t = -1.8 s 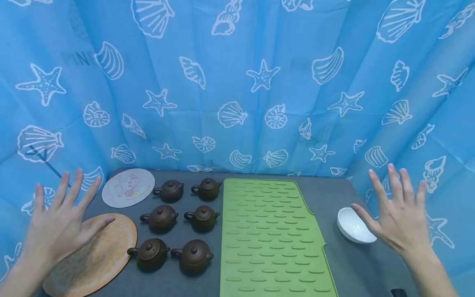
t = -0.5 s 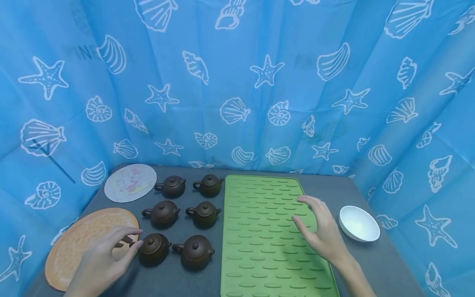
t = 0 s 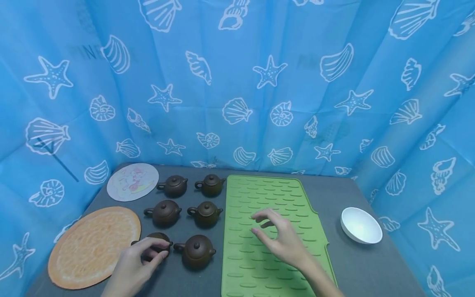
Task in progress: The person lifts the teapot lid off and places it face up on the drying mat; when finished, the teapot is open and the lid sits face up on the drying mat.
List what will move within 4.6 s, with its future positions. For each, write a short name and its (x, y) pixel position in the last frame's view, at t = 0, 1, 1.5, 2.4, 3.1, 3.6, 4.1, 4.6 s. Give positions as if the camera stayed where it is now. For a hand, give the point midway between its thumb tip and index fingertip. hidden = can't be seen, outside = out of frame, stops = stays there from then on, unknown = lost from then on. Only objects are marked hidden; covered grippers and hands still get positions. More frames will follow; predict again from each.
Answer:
brown clay teapot lid: (197, 246) (196, 248) (195, 247) (217, 234) (236, 226) (242, 224) (240, 231) (238, 233)
left hand: (172, 248) (185, 243) stops
right hand: (256, 224) (200, 245) (199, 245) (225, 230) (240, 220) (243, 226) (244, 229) (240, 232)

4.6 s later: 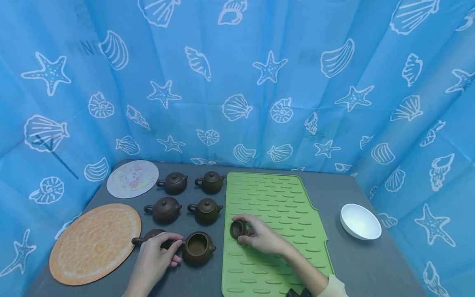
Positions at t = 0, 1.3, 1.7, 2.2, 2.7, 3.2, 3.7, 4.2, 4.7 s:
brown clay teapot lid: (206, 206) (206, 206) (206, 206) (206, 206) (205, 206) (205, 205) (221, 199) (242, 199) (254, 207)
left hand: (186, 240) (194, 212) (196, 203) stops
right hand: (240, 229) (236, 213) (222, 205) (211, 204) (210, 203) (211, 202) (229, 197) (247, 194) (255, 208)

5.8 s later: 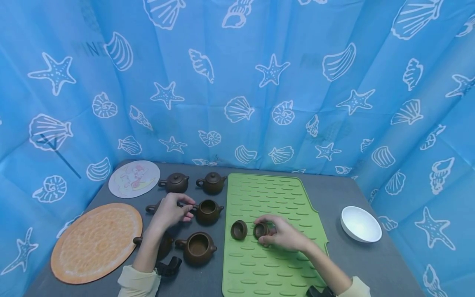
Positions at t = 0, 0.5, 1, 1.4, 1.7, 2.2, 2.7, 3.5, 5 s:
brown clay teapot lid: (212, 177) (212, 177) (212, 177) (212, 177) (212, 177) (212, 177) (212, 177) (212, 178) (250, 180)
left hand: (197, 205) (198, 204) (197, 203) (197, 199) (200, 191) (200, 177) (202, 175) (204, 179) (204, 179)
right hand: (261, 232) (259, 231) (258, 230) (260, 225) (262, 215) (244, 189) (226, 173) (216, 176) (256, 176)

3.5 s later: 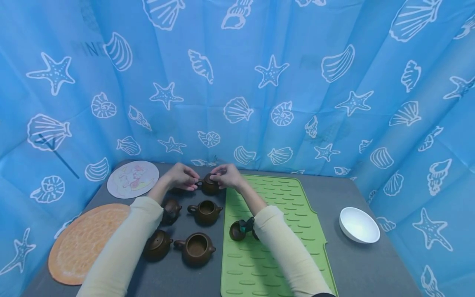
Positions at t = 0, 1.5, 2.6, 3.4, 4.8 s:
brown clay teapot lid: (211, 178) (249, 181) (279, 225) (281, 233) (280, 232)
left hand: (203, 180) (203, 180) (203, 180) (203, 180) (183, 181)
right hand: (215, 176) (254, 177) (282, 227) (280, 235) (262, 207)

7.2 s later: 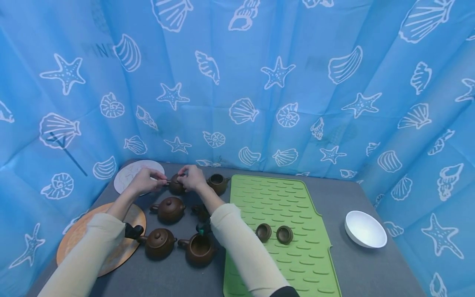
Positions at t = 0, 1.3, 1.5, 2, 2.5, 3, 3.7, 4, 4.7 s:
brown clay teapot lid: (178, 178) (219, 174) (230, 180) (244, 191) (242, 203) stops
left hand: (170, 182) (170, 181) (170, 181) (170, 181) (170, 181) (170, 181) (170, 181) (168, 182) (159, 193)
right hand: (182, 177) (222, 168) (232, 175) (245, 193) (247, 203) (245, 208) (244, 209) (244, 208) (244, 196)

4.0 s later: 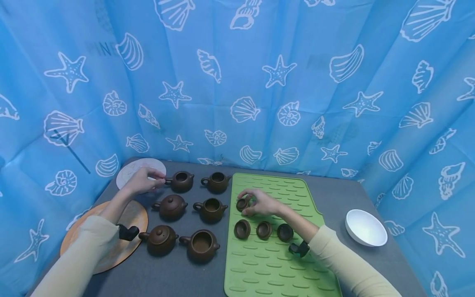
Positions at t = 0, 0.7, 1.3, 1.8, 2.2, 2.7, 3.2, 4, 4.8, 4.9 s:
brown clay teapot lid: (172, 201) (172, 201) (172, 201) (172, 201) (172, 201) (170, 204) (178, 199) (224, 193) (258, 197) (260, 198)
left hand: (169, 180) (161, 191) (160, 202) stops
right hand: (245, 206) (245, 194) (218, 188) (189, 186) (176, 195) (173, 200) (184, 196) (229, 188) (262, 196) (264, 198)

